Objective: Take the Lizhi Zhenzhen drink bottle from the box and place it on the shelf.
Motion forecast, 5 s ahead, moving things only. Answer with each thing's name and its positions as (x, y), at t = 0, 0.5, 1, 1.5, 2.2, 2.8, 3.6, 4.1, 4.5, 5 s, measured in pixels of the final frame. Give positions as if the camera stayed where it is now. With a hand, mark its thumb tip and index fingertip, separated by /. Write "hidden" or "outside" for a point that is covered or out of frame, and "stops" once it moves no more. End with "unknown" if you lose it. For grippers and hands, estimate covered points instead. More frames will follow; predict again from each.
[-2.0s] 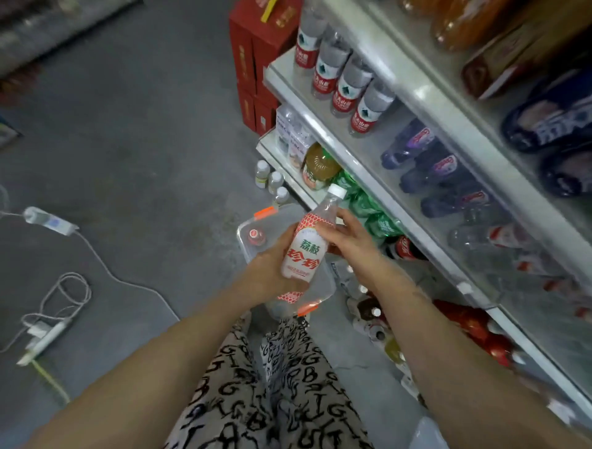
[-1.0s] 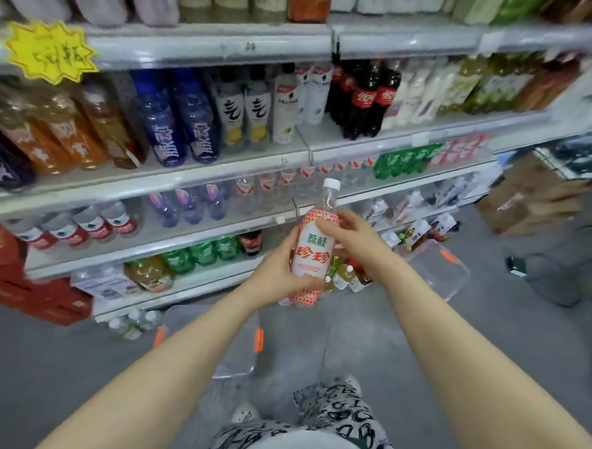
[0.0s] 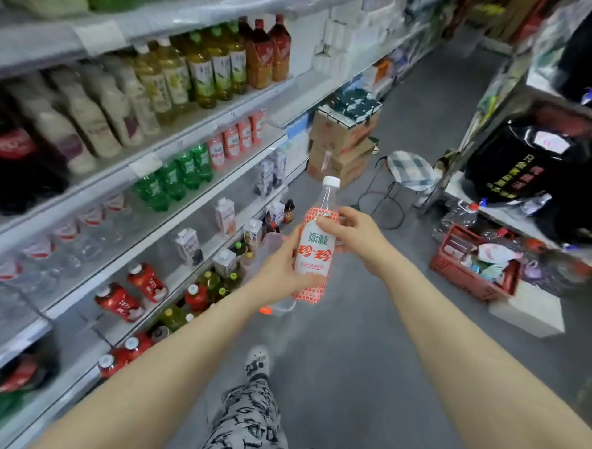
red-and-white lychee drink bottle: (316, 245) (336, 148) (348, 115) (359, 96) (334, 102) (302, 120) (274, 114) stops
left hand: (324, 279)/(312, 222) (340, 178)/(336, 140) (352, 137)/(341, 114) (365, 115)/(350, 91) (343, 115)/(316, 111) (308, 129)/(295, 128) (281, 132)/(265, 121) (283, 129)/(271, 124) (304, 112)/(296, 105) (317, 94)/(306, 87)
right hand: (317, 221)/(322, 217) (337, 137)/(340, 139) (344, 108)/(345, 109) (350, 97)/(348, 97) (324, 104)/(323, 103) (295, 122)/(292, 121) (272, 118)/(269, 113) (280, 121)/(275, 111) (307, 115)/(299, 108) (318, 93)/(304, 84)

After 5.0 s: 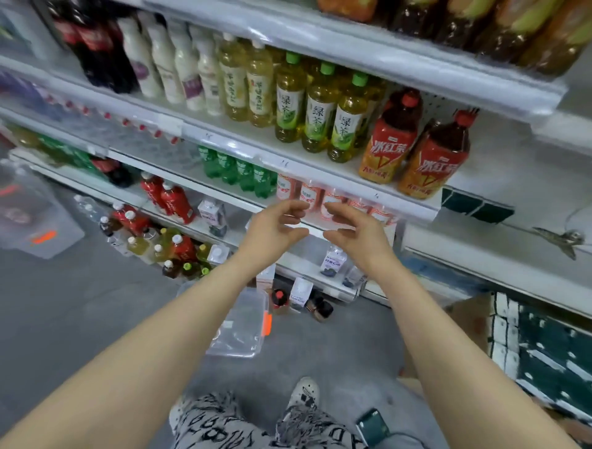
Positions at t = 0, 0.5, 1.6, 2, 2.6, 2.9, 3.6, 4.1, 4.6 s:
red-and-white lychee drink bottle: hidden (14, 214) (14, 214) (14, 214) (14, 214) (14, 214) (11, 214) (28, 218) (24, 215)
left hand: (306, 232)/(307, 207) (59, 217)/(53, 191) outside outside outside outside (7, 216)/outside (12, 218)/(8, 212) (4, 213)/(1, 205)
right hand: (325, 235)/(324, 205) (94, 211)/(87, 190) outside outside outside outside outside (3, 201)/(10, 203) outside/(1, 193)

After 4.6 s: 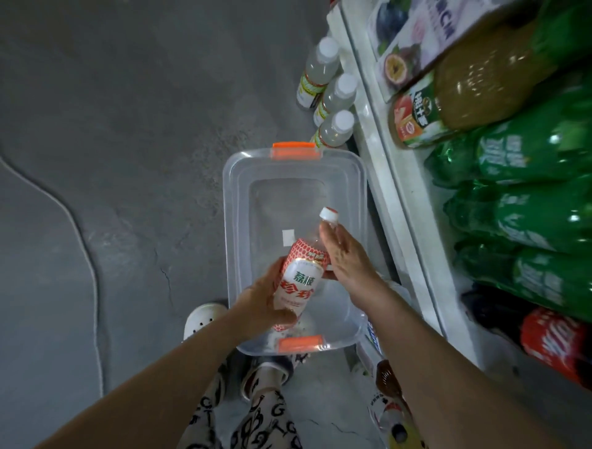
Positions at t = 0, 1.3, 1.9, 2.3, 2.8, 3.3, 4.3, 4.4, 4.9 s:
red-and-white lychee drink bottle: (302, 275) hidden hidden hidden hidden hidden hidden hidden outside

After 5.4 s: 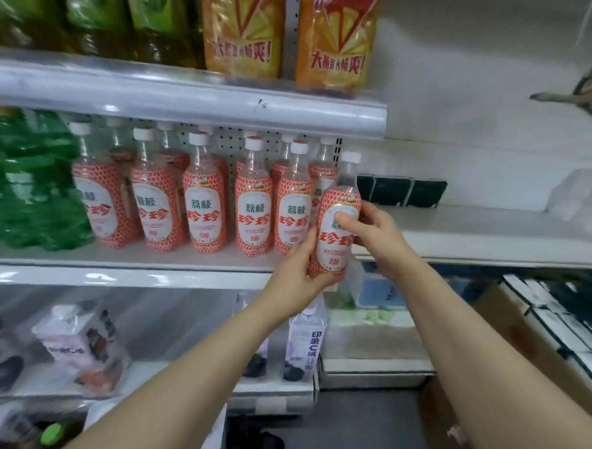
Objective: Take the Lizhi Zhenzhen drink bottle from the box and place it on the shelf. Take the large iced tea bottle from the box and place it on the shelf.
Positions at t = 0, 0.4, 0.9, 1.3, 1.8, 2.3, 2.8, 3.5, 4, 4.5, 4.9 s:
red-and-white lychee drink bottle: (336, 225) (331, 210) (330, 207) (330, 207) (329, 205) (325, 216) stops
left hand: (340, 274)/(328, 220) (328, 271)/(319, 220) (326, 272)/(318, 224) (327, 275)/(313, 229) (317, 274)/(308, 234) (301, 260)/(302, 233) (265, 148)/(268, 130) (3, 340)/(69, 248) outside/(201, 409) outside outside
right hand: (336, 216)/(339, 205) (328, 212)/(333, 191) (318, 236)/(330, 211) (319, 237)/(331, 213) (317, 242)/(333, 217) (334, 253)/(342, 224) (308, 196)/(305, 157) (130, 397)/(154, 293) outside/(270, 425) outside/(279, 443) outside/(279, 443)

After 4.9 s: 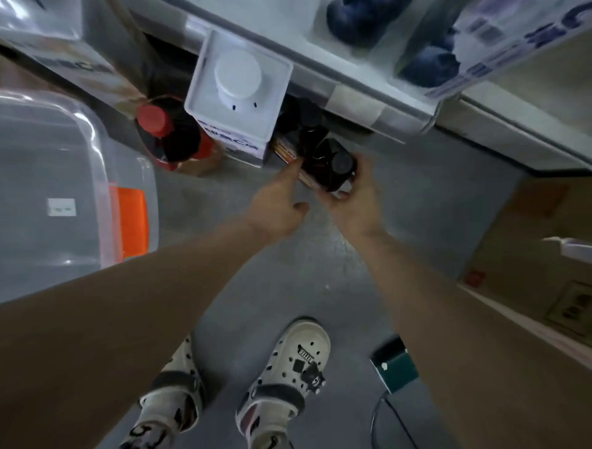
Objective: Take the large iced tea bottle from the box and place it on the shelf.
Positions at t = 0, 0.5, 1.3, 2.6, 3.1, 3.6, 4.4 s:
large black-capped iced tea bottle: (329, 169) (308, 244) hidden hidden hidden hidden hidden
left hand: (303, 205)/(298, 158) (311, 291)/(301, 216) unknown
right hand: (316, 192)/(343, 160) (311, 236)/(323, 221) unknown

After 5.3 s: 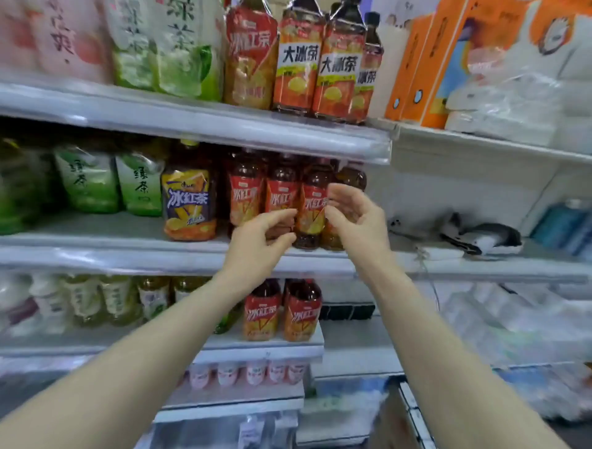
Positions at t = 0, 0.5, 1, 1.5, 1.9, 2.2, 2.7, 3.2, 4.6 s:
left hand: (293, 233)/(296, 208) (257, 388)/(263, 363) outside outside outside outside outside outside outside
right hand: (328, 207)/(327, 187) (282, 412)/(280, 391) outside outside outside outside outside outside outside

